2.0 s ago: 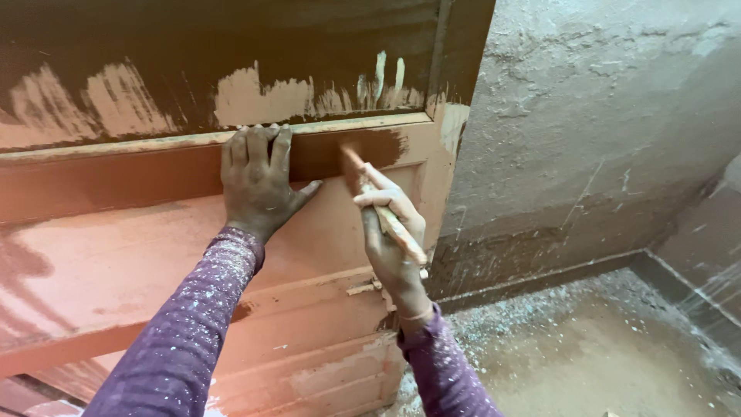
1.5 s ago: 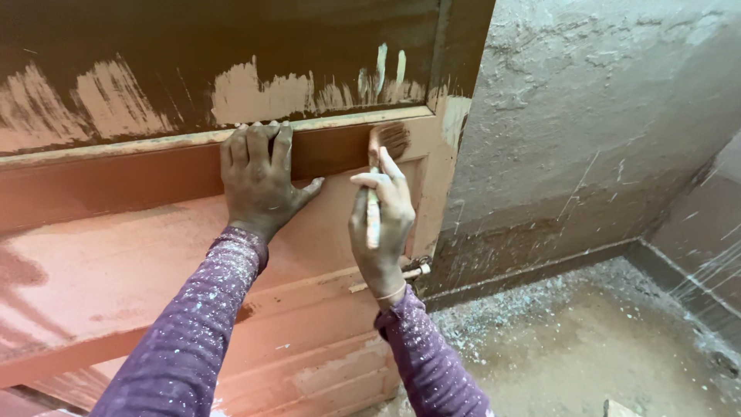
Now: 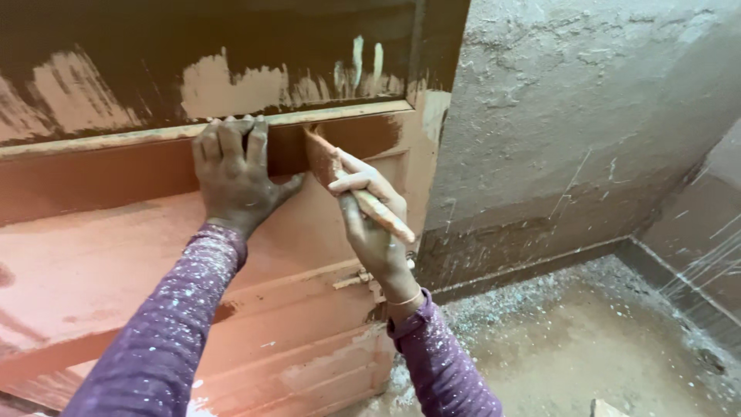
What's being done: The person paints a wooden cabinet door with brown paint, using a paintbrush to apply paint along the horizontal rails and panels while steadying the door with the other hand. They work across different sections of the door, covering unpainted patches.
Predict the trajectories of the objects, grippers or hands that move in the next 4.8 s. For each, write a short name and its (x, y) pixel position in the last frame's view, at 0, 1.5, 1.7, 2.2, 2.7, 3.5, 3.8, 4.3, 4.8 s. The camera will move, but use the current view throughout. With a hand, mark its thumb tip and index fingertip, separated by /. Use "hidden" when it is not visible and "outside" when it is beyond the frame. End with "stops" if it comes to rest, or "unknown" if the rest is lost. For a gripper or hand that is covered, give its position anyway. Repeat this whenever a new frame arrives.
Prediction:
wooden-handled paintbrush: (354, 189) (393, 181) (376, 187) (371, 188) (410, 178) (333, 192) (324, 202) (291, 214) (379, 191)
left hand: (300, 170)/(259, 120) (316, 184)/(303, 109) (328, 178)/(314, 107) (328, 170)/(309, 110) (321, 167)/(304, 110) (245, 182)/(221, 116) (252, 181)/(227, 118) (253, 179)/(233, 117) (254, 182)/(226, 119)
right hand: (345, 192)/(340, 189) (386, 171)/(380, 169) (365, 187)/(361, 186) (357, 184)/(349, 182) (401, 179)/(394, 171) (319, 178)/(312, 181) (309, 199)/(301, 198) (289, 211)/(281, 202) (370, 183)/(376, 163)

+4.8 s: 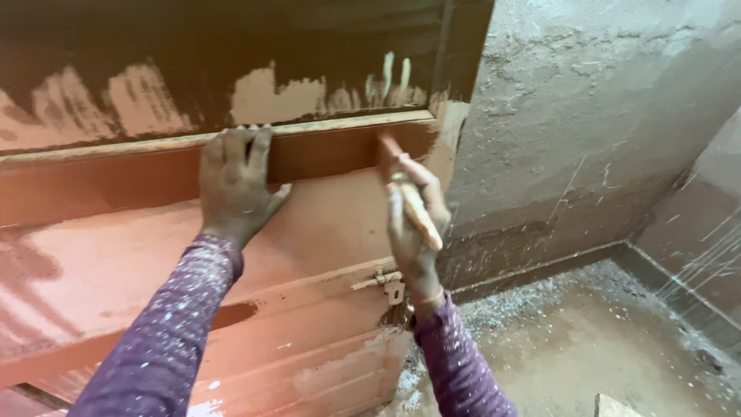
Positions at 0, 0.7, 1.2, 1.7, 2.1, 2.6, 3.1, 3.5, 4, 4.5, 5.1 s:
wooden-handled paintbrush: (406, 191) (425, 177) (445, 173) (484, 164) (440, 182) (422, 187) (429, 185) (495, 165) (507, 162) (500, 166) (501, 164)
left hand: (287, 185)/(266, 126) (355, 188)/(341, 125) (371, 172)/(346, 124) (374, 171)/(350, 125) (374, 172)/(354, 125) (376, 168)/(353, 123) (375, 168)/(350, 125) (373, 176)/(345, 128) stops
right hand: (398, 184)/(404, 165) (417, 174)/(420, 154) (439, 166)/(444, 150) (478, 161)/(484, 144) (435, 185)/(432, 174) (417, 191)/(417, 183) (420, 189)/(417, 180) (482, 166)/(484, 145) (493, 161)/(495, 144) (486, 165)/(487, 149) (492, 160)/(490, 146)

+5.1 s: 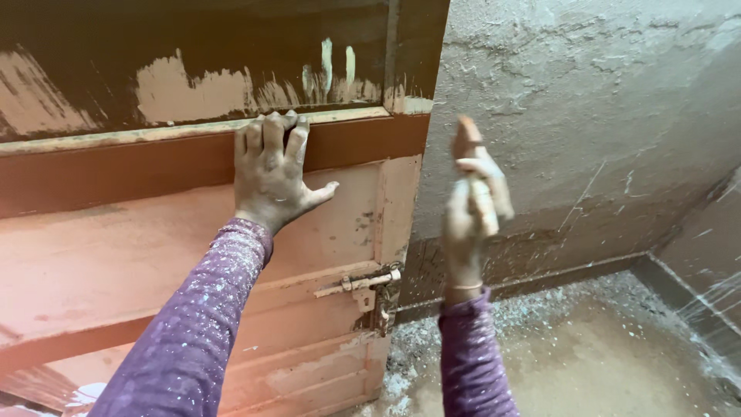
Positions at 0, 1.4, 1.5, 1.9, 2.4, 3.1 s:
wooden-handled paintbrush: (476, 176) (350, 199) (304, 207) (95, 248) (350, 203) (31, 260)
left hand: (330, 185)/(302, 124) (277, 195)/(261, 118) (228, 209)/(194, 125) (22, 243)/outside (15, 231)/outside (24, 229)/outside
right hand: (467, 170)/(463, 155) (340, 188)/(337, 184) (291, 198)/(289, 193) (82, 236)/(66, 231) (344, 200)/(335, 191) (21, 245)/(2, 243)

